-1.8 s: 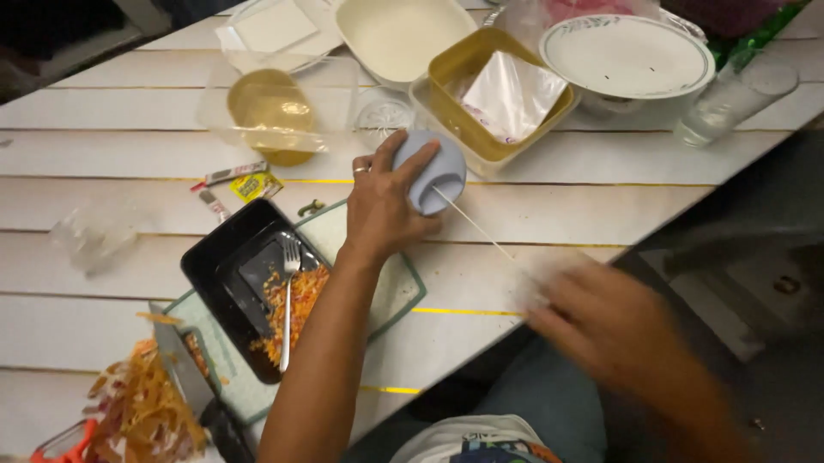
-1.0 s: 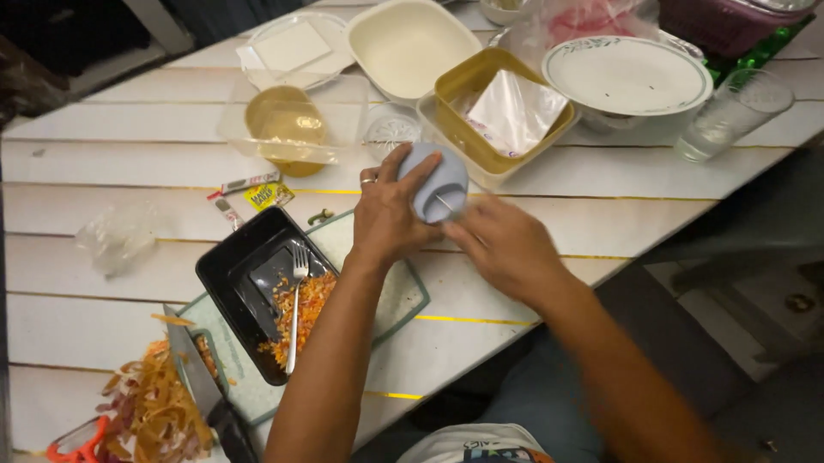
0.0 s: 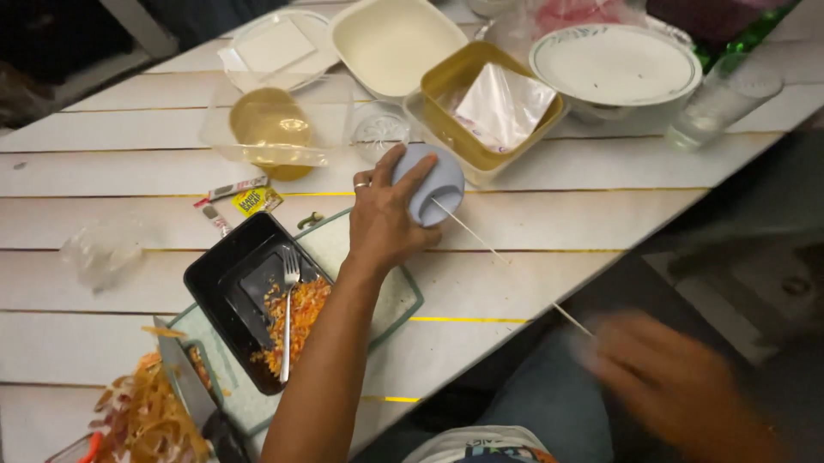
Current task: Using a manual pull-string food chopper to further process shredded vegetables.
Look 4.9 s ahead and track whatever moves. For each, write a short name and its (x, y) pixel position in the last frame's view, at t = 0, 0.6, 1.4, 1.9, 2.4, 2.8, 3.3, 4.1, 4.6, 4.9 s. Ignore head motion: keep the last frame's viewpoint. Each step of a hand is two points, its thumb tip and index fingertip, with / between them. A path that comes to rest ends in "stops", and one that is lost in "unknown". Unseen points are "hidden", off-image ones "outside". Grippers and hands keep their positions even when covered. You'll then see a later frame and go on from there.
left hand: (435, 230)/(433, 156) (437, 226)/(431, 153) (452, 245)/(428, 159) (431, 233)/(428, 157) (438, 230)/(434, 159) (432, 236)/(430, 157) (428, 233)/(428, 156) (435, 232)/(428, 157) stops
right hand: (595, 371)/(585, 351) (693, 445)/(680, 432) (438, 244)/(439, 235) (518, 294)/(517, 287) (614, 383)/(627, 393) (513, 328)/(521, 325) (440, 246)/(454, 246) (577, 388)/(598, 395) (485, 305)/(489, 297) (563, 354)/(561, 352)

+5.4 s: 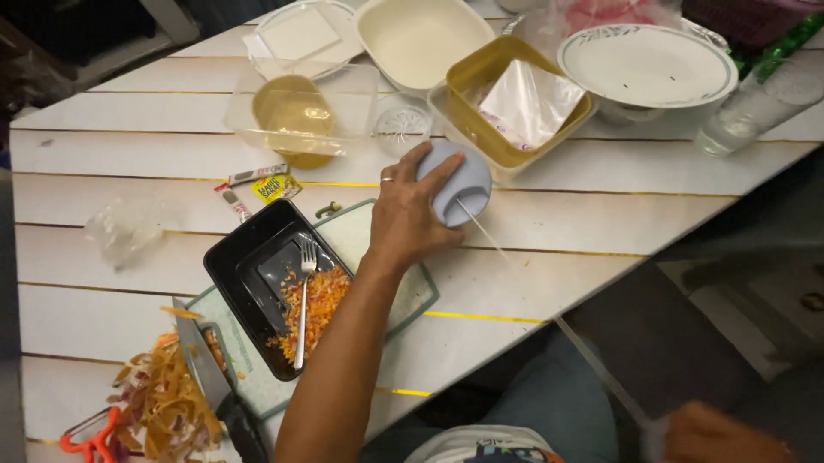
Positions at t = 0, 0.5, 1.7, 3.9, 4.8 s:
right hand: (646, 448)/(642, 440) (532, 331)/(530, 315) (505, 300)/(512, 302) (567, 319)/(564, 316) (504, 292)/(515, 291)

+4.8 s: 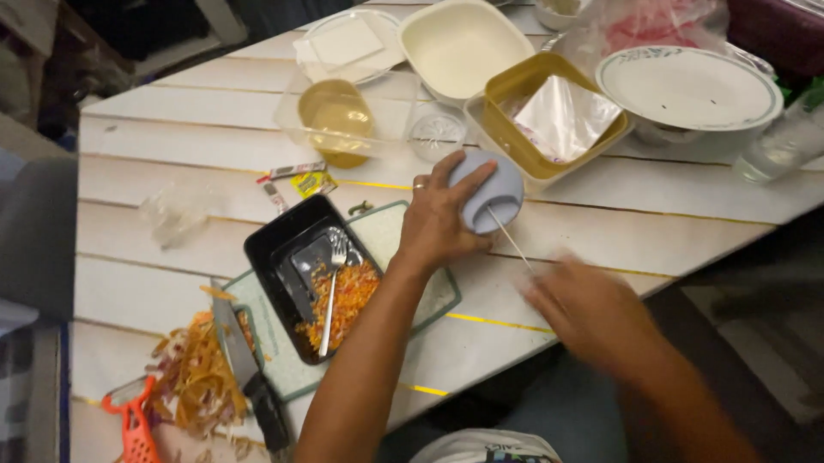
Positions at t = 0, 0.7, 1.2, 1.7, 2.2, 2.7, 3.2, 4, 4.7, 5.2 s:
blue-grey chopper lid with pull string: (487, 190) (496, 191) (498, 192) (508, 195) (510, 206) (495, 215) (520, 247) (601, 312) (606, 326) (599, 276)
clear chopper bowl with chopped vegetables: hidden hidden hidden hidden hidden hidden hidden (519, 343) (495, 346) (476, 311)
left hand: (486, 241)/(494, 165) (496, 243)/(504, 167) (494, 239)/(505, 166) (506, 247)/(514, 169) (520, 258)/(477, 163) (501, 251)/(453, 200) (474, 316)/(480, 230) (534, 379)/(468, 283) (511, 392)/(448, 299) (499, 377)/(437, 289)
right hand: (529, 302)/(539, 302) (582, 367)/(576, 353) (491, 243)/(502, 238) (583, 324)/(583, 320) (505, 258)/(531, 209) (458, 257)/(491, 176) (476, 293)/(510, 200) (619, 369)/(586, 230) (661, 370)/(597, 247) (677, 278)/(598, 215)

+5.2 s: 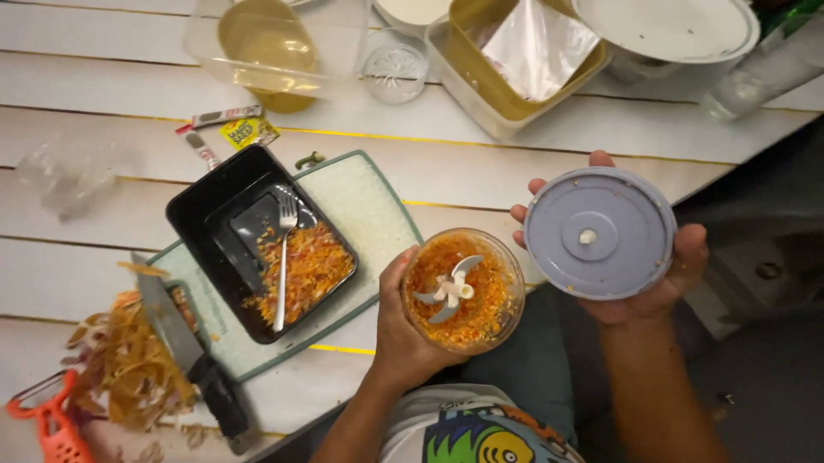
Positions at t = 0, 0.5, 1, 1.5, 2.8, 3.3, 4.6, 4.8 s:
blue-grey chopper lid with pull string: (599, 233) (671, 163) (642, 121) (531, 101) (456, 123) (466, 88) (492, 103) (494, 105)
clear chopper bowl with chopped vegetables: (462, 291) (523, 217) (492, 180) stops
left hand: (481, 348)/(406, 255) (531, 273)/(453, 199) (513, 242)/(412, 163) (448, 109)/(455, 81) (411, 104)/(439, 62) (450, 74)/(449, 31) (485, 122)/(480, 54) (486, 125)/(481, 56)
right hand: (697, 234)/(596, 160) (783, 160)/(672, 86) (740, 108)/(635, 48) (619, 62)/(545, 9) (515, 100)/(482, 64) (480, 177)/(455, 130) (507, 163)/(484, 151) (504, 161)/(487, 134)

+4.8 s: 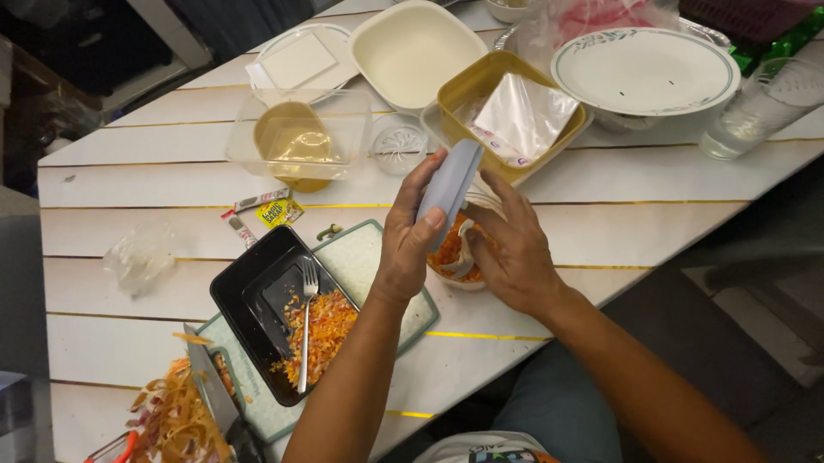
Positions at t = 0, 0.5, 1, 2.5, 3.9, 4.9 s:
blue-grey chopper lid with pull string: (449, 193) (454, 200) (446, 193) (462, 204) (469, 203) (463, 200)
left hand: (440, 212)/(438, 153) (448, 224)/(441, 159) (422, 197)/(430, 146) (440, 211)/(451, 158) (463, 225)/(459, 160) (455, 222)/(446, 161)
right hand: (475, 230)/(458, 209) (470, 237)/(461, 231) (497, 210)/(470, 208) (496, 229)/(473, 222) (474, 251)/(463, 243) (483, 262)/(461, 255)

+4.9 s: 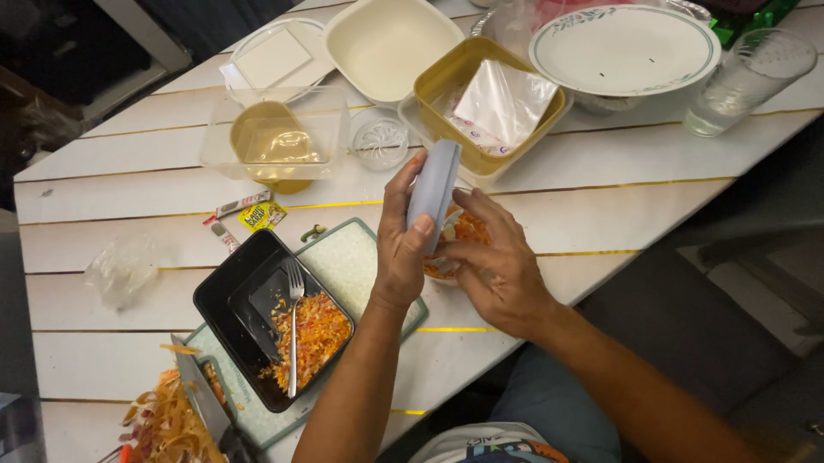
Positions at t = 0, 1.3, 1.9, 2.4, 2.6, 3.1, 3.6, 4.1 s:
blue-grey chopper lid with pull string: (434, 197) (429, 198) (430, 200) (428, 200) (427, 204) (417, 201) (424, 200) (423, 194)
left hand: (425, 220)/(415, 157) (401, 217)/(403, 156) (417, 223)/(409, 158) (413, 221)/(403, 154) (401, 220)/(399, 158) (382, 217)/(394, 162) (396, 209)/(403, 155) (388, 199)/(405, 151)
right hand: (460, 259)/(436, 253) (467, 231)/(451, 216) (451, 265)/(437, 259) (441, 255)/(441, 251) (452, 246)/(451, 241) (470, 211)/(447, 190) (480, 204)/(464, 193) (443, 213)/(453, 184)

